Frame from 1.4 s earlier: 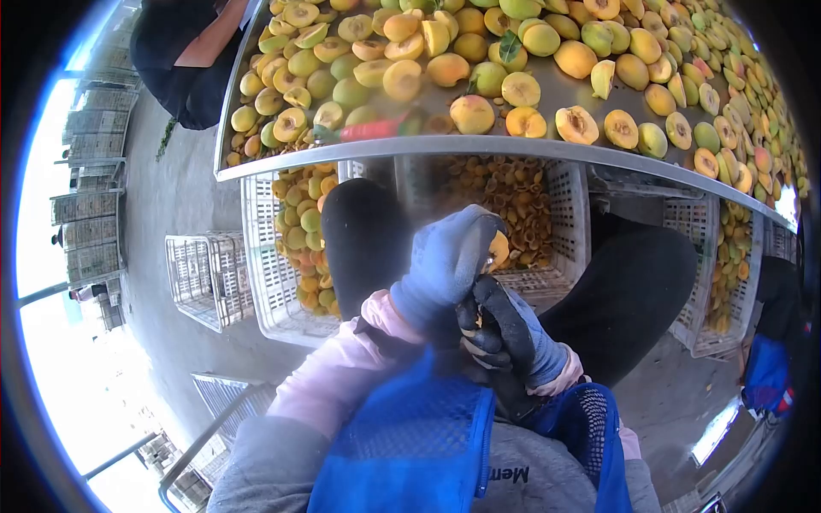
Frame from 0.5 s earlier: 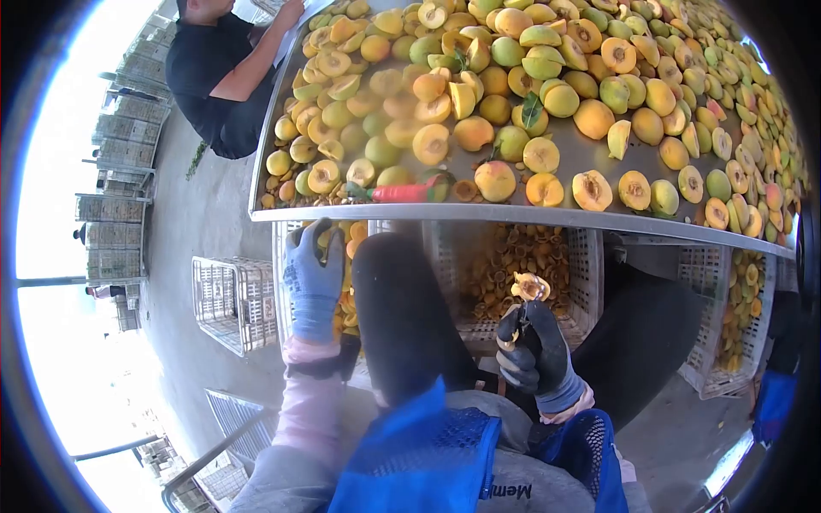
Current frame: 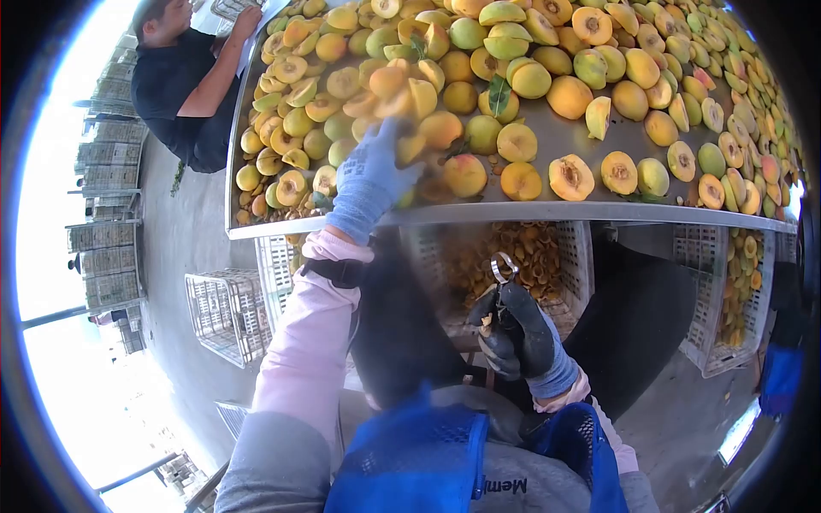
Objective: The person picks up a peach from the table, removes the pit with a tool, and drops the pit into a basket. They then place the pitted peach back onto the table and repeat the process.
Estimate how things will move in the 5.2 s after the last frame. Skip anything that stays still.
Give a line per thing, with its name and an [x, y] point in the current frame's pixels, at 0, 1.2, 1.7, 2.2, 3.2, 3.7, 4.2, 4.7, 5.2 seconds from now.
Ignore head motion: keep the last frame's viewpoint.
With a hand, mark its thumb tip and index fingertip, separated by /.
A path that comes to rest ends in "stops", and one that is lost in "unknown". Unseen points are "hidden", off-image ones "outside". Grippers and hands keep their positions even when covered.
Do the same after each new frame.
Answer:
metal loop pitting tool: [502, 276] [497, 315] [494, 343] [499, 309] [528, 256] [480, 317] [480, 327] [480, 337] [465, 347]
yellow peach half: [408, 146] [492, 295] [505, 304] [394, 291] hidden hidden hidden hidden hidden
red-blushed peach half: [463, 176] [463, 176] [463, 176] [463, 176] [462, 263] [468, 288] [484, 301] [490, 301] [476, 304]
brown peach pit: hidden hidden hidden [497, 291] [528, 246] hidden hidden hidden hidden
left hand: [417, 158]/[404, 124] [473, 276]/[488, 263] [500, 301]/[507, 281] [374, 273]/[381, 258] [462, 289]/[467, 227] [449, 270]/[463, 256] [475, 284]/[487, 274] [487, 286]/[495, 291] [474, 303]/[473, 296]
right hand: [514, 287]/[478, 316] [485, 336]/[492, 320] [510, 328]/[489, 375] [510, 302]/[497, 332] [531, 272]/[505, 294] [469, 330]/[477, 315] [474, 338]/[471, 318] [493, 323]/[482, 355] [476, 334]/[462, 372]

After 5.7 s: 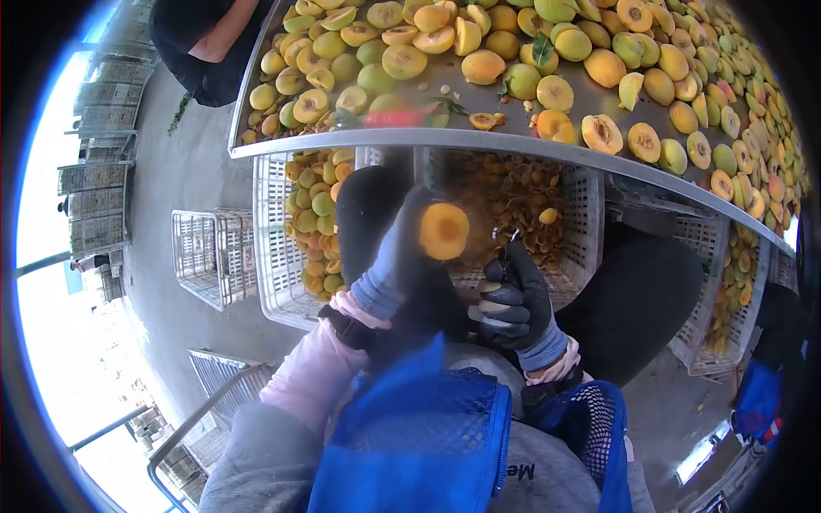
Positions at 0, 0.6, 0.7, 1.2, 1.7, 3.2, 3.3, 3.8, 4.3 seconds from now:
metal loop pitting tool: [504, 245] [536, 217] [549, 211] [558, 195] [569, 207] [641, 227] [641, 226] [630, 216] [586, 209]
orange peach half: [482, 67] [482, 67] [491, 66] hidden hidden hidden hidden hidden [529, 223]
left hand: [447, 241]/[432, 204] [497, 77]/[472, 43] [505, 81]/[489, 41] [538, 117]/[525, 88] [634, 127]/[612, 91] [504, 194]/[492, 185] [503, 193]/[491, 184] [513, 179]/[503, 172] [537, 220]/[533, 211]
right hand: [514, 248]/[501, 270] [537, 225]/[514, 248] [550, 221]/[529, 242] [562, 215]/[532, 226] [569, 221]/[544, 231] [637, 231]/[613, 231] [632, 231]/[608, 229] [622, 220]/[598, 221] [571, 225]/[556, 222]

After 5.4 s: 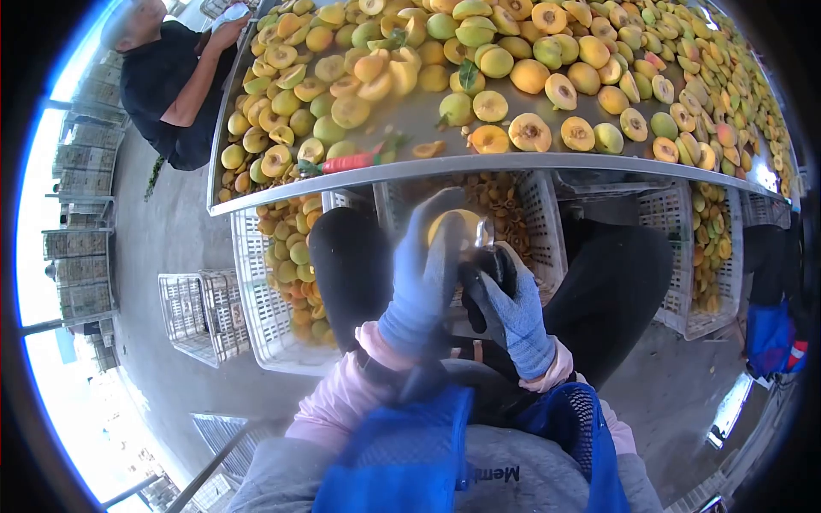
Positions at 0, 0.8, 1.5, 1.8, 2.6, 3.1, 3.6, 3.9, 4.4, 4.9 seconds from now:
metal loop pitting tool: [485, 240] [475, 270] [493, 242] [470, 240] [487, 228] [484, 238] [493, 246] [507, 232] [490, 227] [535, 214]
orange peach half: [457, 231] [469, 244] [447, 255] hidden hidden hidden hidden hidden hidden hidden
green peach half: [455, 109] [455, 109] [455, 109] [455, 109] [474, 209] [474, 222] [479, 232] [448, 258] hidden hidden
deep orange peach half: [489, 140] [489, 140] [489, 140] [489, 140] [489, 140] [489, 140] [489, 140] [489, 140] [492, 136] [516, 192]
left hand: [455, 224]/[456, 199] [463, 217]/[465, 222] [429, 237]/[434, 234] [321, 188]/[292, 169] [478, 185]/[487, 171] [466, 197]/[481, 203] [483, 215]/[491, 214] [441, 225]/[456, 229] [500, 140]/[474, 117] [526, 187]/[513, 170]
right hand: [471, 275]/[471, 260] [464, 299]/[467, 273] [506, 245]/[495, 289] [479, 246]/[470, 266] [480, 244]/[481, 233] [482, 258]/[479, 248] [496, 258]/[483, 298] [510, 248]/[510, 276] [501, 238]/[481, 252] [528, 236]/[520, 219]

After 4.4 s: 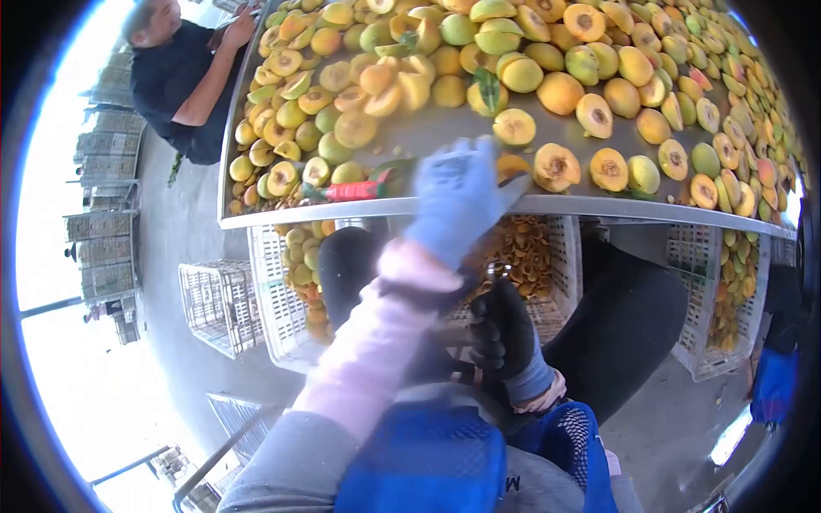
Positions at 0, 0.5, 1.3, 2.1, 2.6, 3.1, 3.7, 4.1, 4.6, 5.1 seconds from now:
metal loop pitting tool: [498, 276] [546, 274] [487, 347] [511, 307] [523, 285] hidden hidden hidden [484, 329] [519, 341]
deep orange peach half: [511, 168] [529, 245] [495, 303] hidden hidden hidden hidden hidden hidden hidden
large yellow peach half: [555, 167] [555, 167] [555, 167] [589, 151] [527, 270] [520, 293] [501, 298] [496, 303] [501, 318] [479, 318]
left hand: [517, 179]/[489, 149] [536, 252]/[525, 226] [502, 303]/[513, 292] [593, 168]/[581, 132] [523, 261]/[529, 239] [517, 274]/[525, 271] [493, 287]/[501, 276] [502, 288]/[508, 288] [511, 301]/[512, 313] [474, 295]/[499, 299]
right hand: [508, 286]/[483, 307] [533, 301]/[528, 275] [504, 331]/[482, 378] [531, 278]/[505, 297] [515, 312]/[522, 280] [498, 328]/[490, 312] [495, 337]/[471, 332] [486, 333]/[467, 325] [483, 345]/[464, 349] [541, 328]/[518, 380]

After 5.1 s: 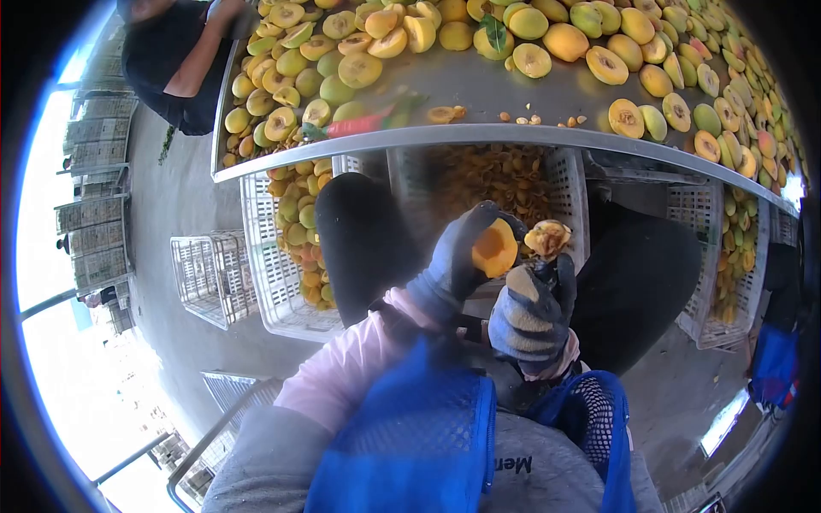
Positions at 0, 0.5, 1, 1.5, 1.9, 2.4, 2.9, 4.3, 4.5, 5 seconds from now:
metal loop pitting tool: [544, 260] [465, 237] [474, 217] [482, 199] [475, 191] [547, 167] [539, 184] [496, 239] [498, 238] [491, 242]
red-tinged yellow peach half: hidden hidden hidden hidden hidden [510, 187] [482, 245] [474, 220] [476, 221] [488, 216]
left hand: [492, 215]/[515, 227] [274, 201]/[258, 192] [557, 226]/[571, 192] outside [477, 52]/[468, 10] [501, 161]/[503, 145] [484, 227]/[496, 212] [473, 220]/[458, 193] [479, 216]/[471, 197] [495, 205]/[508, 200]
right hand: [565, 250]/[548, 302] [462, 263]/[444, 283] [418, 359]/[402, 300] [489, 221]/[458, 229] [482, 202]/[460, 225] [509, 201]/[511, 186] [517, 227]/[511, 219] [479, 271]/[480, 242] [477, 268]/[478, 241] [499, 249]/[468, 279]

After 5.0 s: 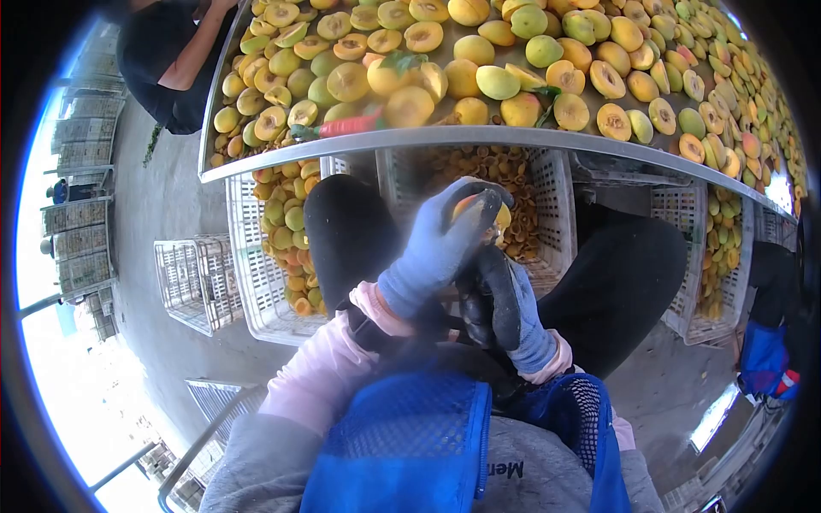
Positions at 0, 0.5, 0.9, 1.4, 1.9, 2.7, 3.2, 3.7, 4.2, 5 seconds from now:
metal loop pitting tool: [488, 240] [475, 267] [469, 273] [467, 276] [485, 264] [497, 212] [474, 213] [476, 242] [477, 237] [478, 231]
red-tinged yellow peach half: [485, 214] [470, 224] [467, 225] [480, 242] [416, 237] hidden hidden hidden hidden hidden
golden peach half: [409, 108] [409, 108] [409, 108] [409, 108] [409, 108] [419, 97] [454, 190] [471, 216] [478, 229] [469, 217]
left hand: [493, 203]/[503, 199] [477, 223]/[482, 210] [479, 228]/[481, 211] [474, 224]/[493, 240] [388, 220]/[409, 225] [436, 109]/[405, 87] [448, 167]/[463, 163] [463, 201]/[465, 188] [469, 215]/[463, 205] [455, 207]/[460, 194]
right hand: [496, 247]/[465, 277] [490, 254]/[459, 293] [485, 256]/[454, 288] [482, 262]/[462, 296] [500, 249]/[477, 279] [508, 220]/[484, 243] [476, 238]/[483, 199] [468, 257]/[468, 244] [469, 270]/[463, 259] [473, 258]/[472, 247]

